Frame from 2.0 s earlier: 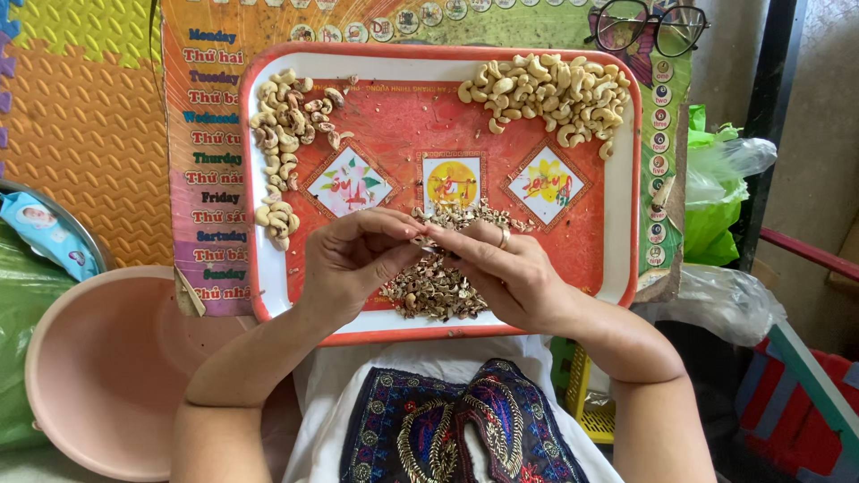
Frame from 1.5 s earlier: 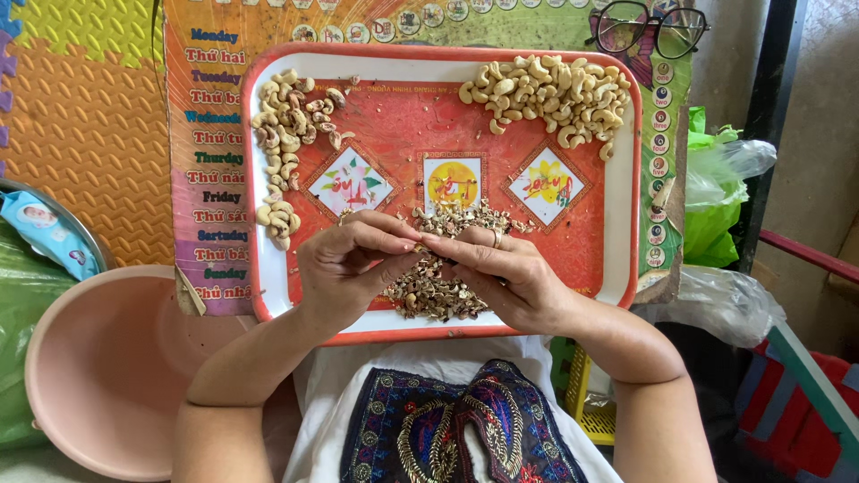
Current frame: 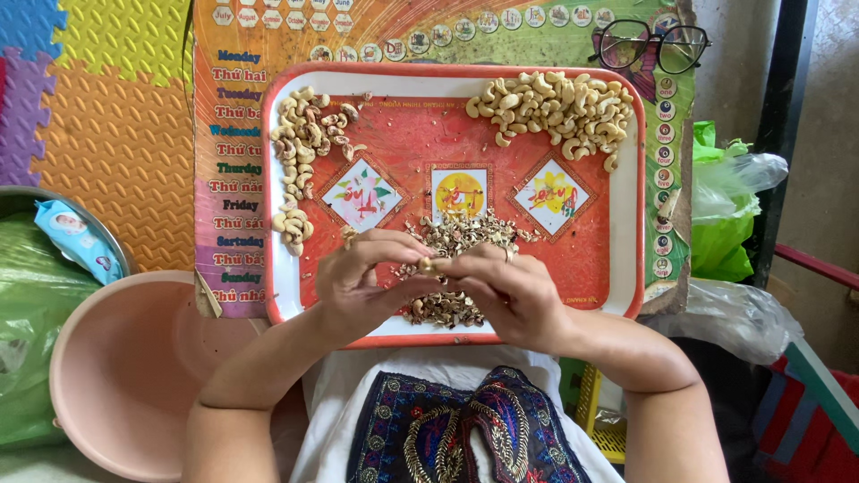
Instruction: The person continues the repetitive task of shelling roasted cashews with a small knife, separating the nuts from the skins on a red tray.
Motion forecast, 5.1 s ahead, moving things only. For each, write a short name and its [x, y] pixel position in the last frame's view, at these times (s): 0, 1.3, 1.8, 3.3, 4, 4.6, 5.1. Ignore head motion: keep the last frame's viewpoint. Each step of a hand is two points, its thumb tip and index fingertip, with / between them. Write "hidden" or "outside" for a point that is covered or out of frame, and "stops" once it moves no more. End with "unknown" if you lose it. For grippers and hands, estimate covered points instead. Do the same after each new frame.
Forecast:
small dark-handled knife: hidden [461, 277] hidden [486, 252] hidden hidden hidden
cashew nut: [429, 264] [422, 267] [428, 269] [418, 239] [429, 269] [421, 277] [423, 282]
left hand: [435, 283]/[422, 257] [417, 272]/[430, 257] [422, 277]/[432, 257] [424, 254]/[423, 238] [435, 292]/[431, 255] [424, 284]/[419, 263] [428, 287]/[420, 273]
right hand: [458, 276]/[435, 261] [474, 291]/[449, 253] [461, 287]/[432, 268] [478, 246]/[452, 218] [459, 280]/[433, 264] [459, 293]/[429, 273] [458, 296]/[425, 283]

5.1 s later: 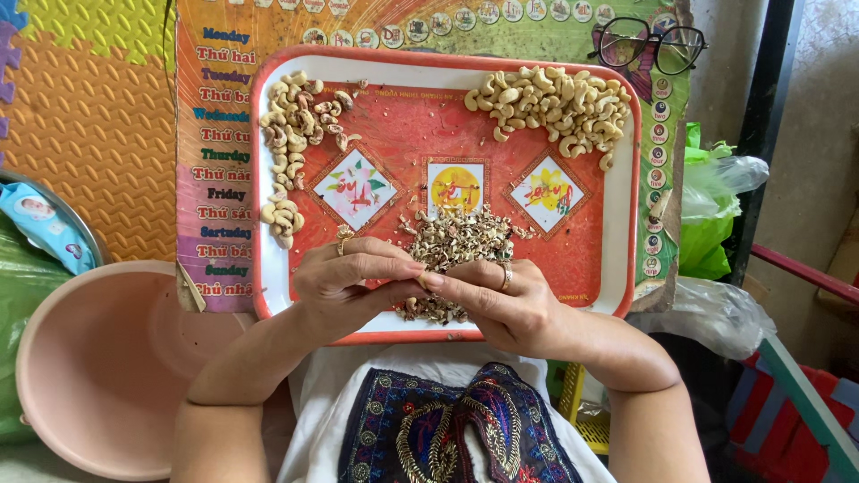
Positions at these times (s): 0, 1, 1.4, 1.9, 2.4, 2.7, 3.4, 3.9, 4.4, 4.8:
cashew nut: [423, 279] [424, 276] [426, 275] [428, 273] [430, 271] [431, 269] [431, 261] [421, 245] [418, 255] [418, 256]
left hand: [427, 284]/[421, 270] [433, 289]/[429, 259] [434, 283]/[433, 264] [433, 279]/[437, 261] [429, 279]/[429, 263] [432, 275]/[436, 260] [429, 272]/[433, 257] [417, 251]/[429, 239] [414, 266]/[412, 242] [415, 263]/[412, 245]
right hand: [460, 294]/[426, 281] [462, 287]/[431, 282] [465, 284]/[432, 274] [463, 278]/[431, 270] [462, 275]/[429, 266] [454, 272]/[429, 264] [454, 270]/[433, 260] [506, 262]/[472, 233] [472, 273]/[442, 252] [469, 274]/[436, 257]

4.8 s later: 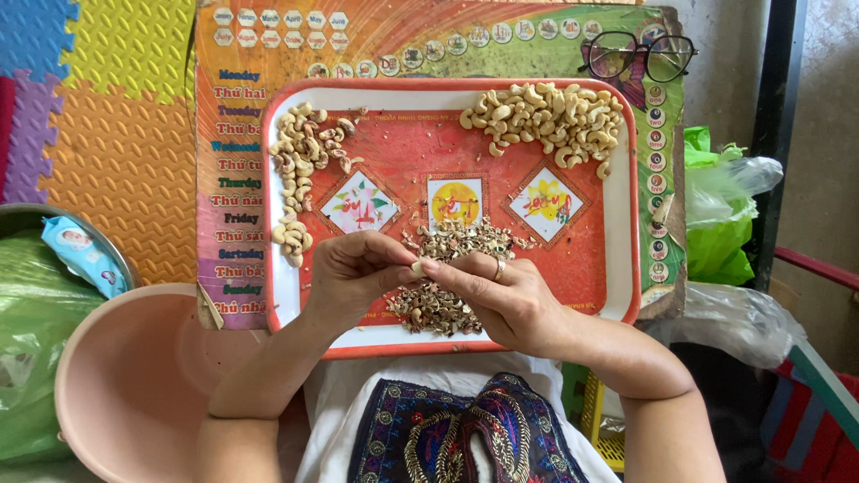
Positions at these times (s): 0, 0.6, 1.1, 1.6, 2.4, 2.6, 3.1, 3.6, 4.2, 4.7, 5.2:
left hand: [415, 275]/[411, 258] [418, 274]/[415, 261] [426, 277]/[419, 256] [428, 274]/[426, 251] [415, 278]/[401, 273] [415, 280]/[408, 279] [409, 281]/[414, 282] [417, 280]/[417, 285] [415, 304]/[417, 305] [408, 323]/[413, 317] [399, 326]/[414, 307]

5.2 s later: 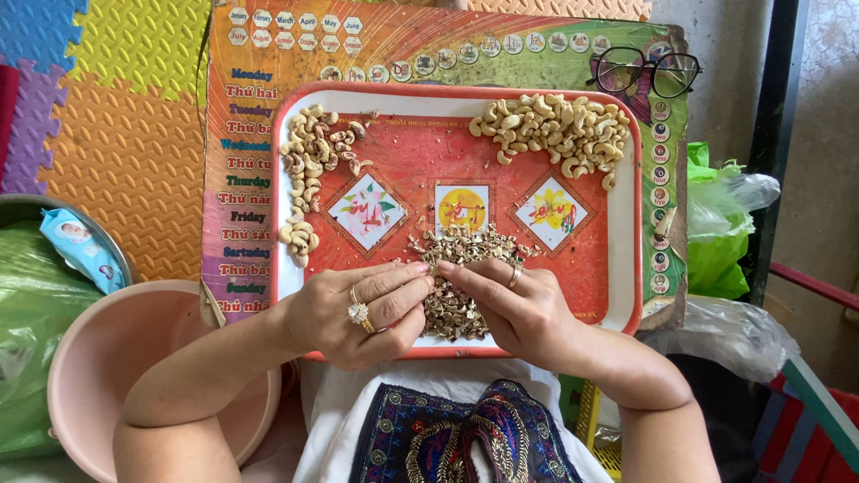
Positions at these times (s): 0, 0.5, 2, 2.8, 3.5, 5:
left hand: [415, 331]/[428, 313] [421, 341]/[425, 319] [502, 116]/[504, 110] [496, 261]/[516, 228] [330, 111]/[335, 109] [447, 305]/[446, 274]
right hand: [477, 285]/[445, 268] [476, 283]/[444, 263] [447, 301]/[429, 278] [444, 314]/[427, 290] [446, 324]/[418, 290] [485, 301]/[456, 281]

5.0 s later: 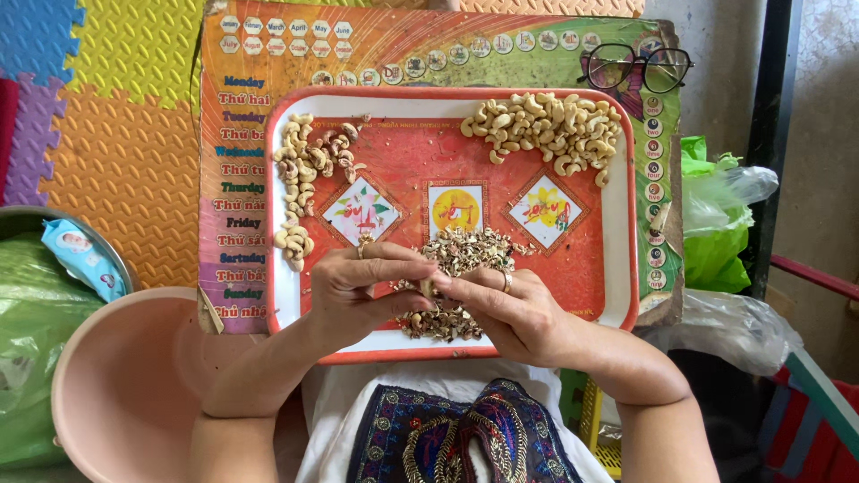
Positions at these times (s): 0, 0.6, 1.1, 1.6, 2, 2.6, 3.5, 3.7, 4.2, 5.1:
left hand: [433, 304]/[431, 273] [431, 304]/[431, 275] [431, 299]/[429, 268] [423, 310]/[427, 276] [426, 313]/[427, 284] [426, 311]/[432, 281] [430, 295]/[433, 271] [430, 288]/[431, 264] [423, 286]/[428, 262] [424, 296]/[429, 273]
right hand: [470, 299]/[440, 279] [471, 301]/[436, 286] [465, 293]/[431, 286] [470, 307]/[440, 290] [465, 304]/[431, 294] [473, 307]/[445, 287] [467, 292]/[436, 278] [471, 287]/[439, 270] [472, 291]/[445, 271] [464, 301]/[436, 275]

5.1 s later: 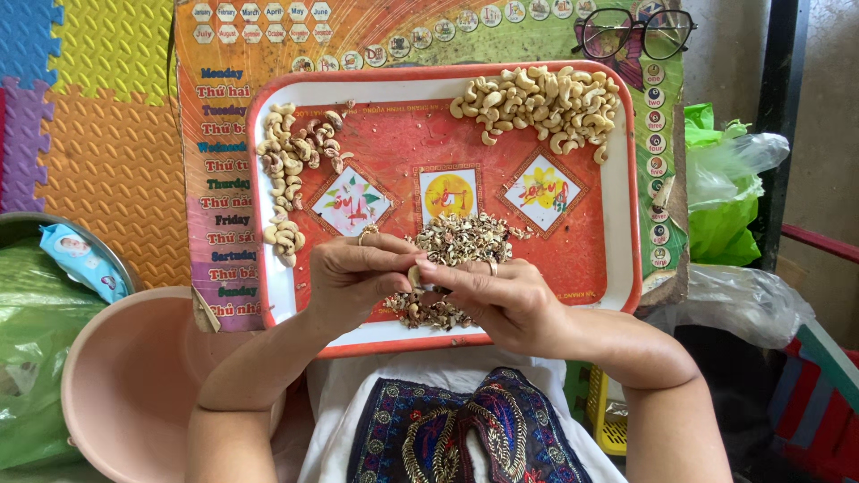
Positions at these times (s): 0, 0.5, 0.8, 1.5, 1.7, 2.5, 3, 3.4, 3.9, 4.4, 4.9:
small dark-handled knife: hidden hidden hidden hidden hidden [447, 279] [451, 269] [454, 261] [457, 252] [451, 282] hidden
cashew nut: [415, 276] [417, 275] [422, 272] [423, 270] [427, 263] [420, 275] [423, 276] [424, 256] [428, 242] [421, 282] [425, 276]
left hand: [413, 287]/[417, 263] [413, 286]/[415, 260] [422, 287]/[418, 258] [424, 282]/[415, 255] [424, 284]/[417, 245] [417, 285]/[418, 259] [425, 289]/[421, 260] [425, 273]/[420, 245] [420, 254]/[423, 235] [410, 288]/[416, 262] [424, 292]/[419, 259]
right hand: [452, 292]/[420, 266] [451, 288]/[416, 277] [455, 282]/[425, 265] [451, 274]/[423, 258] [455, 267]/[430, 250] [449, 282]/[425, 253] [452, 282]/[420, 266] [467, 269]/[429, 249] [470, 256]/[443, 232] [457, 289]/[430, 256] [462, 284]/[425, 269]

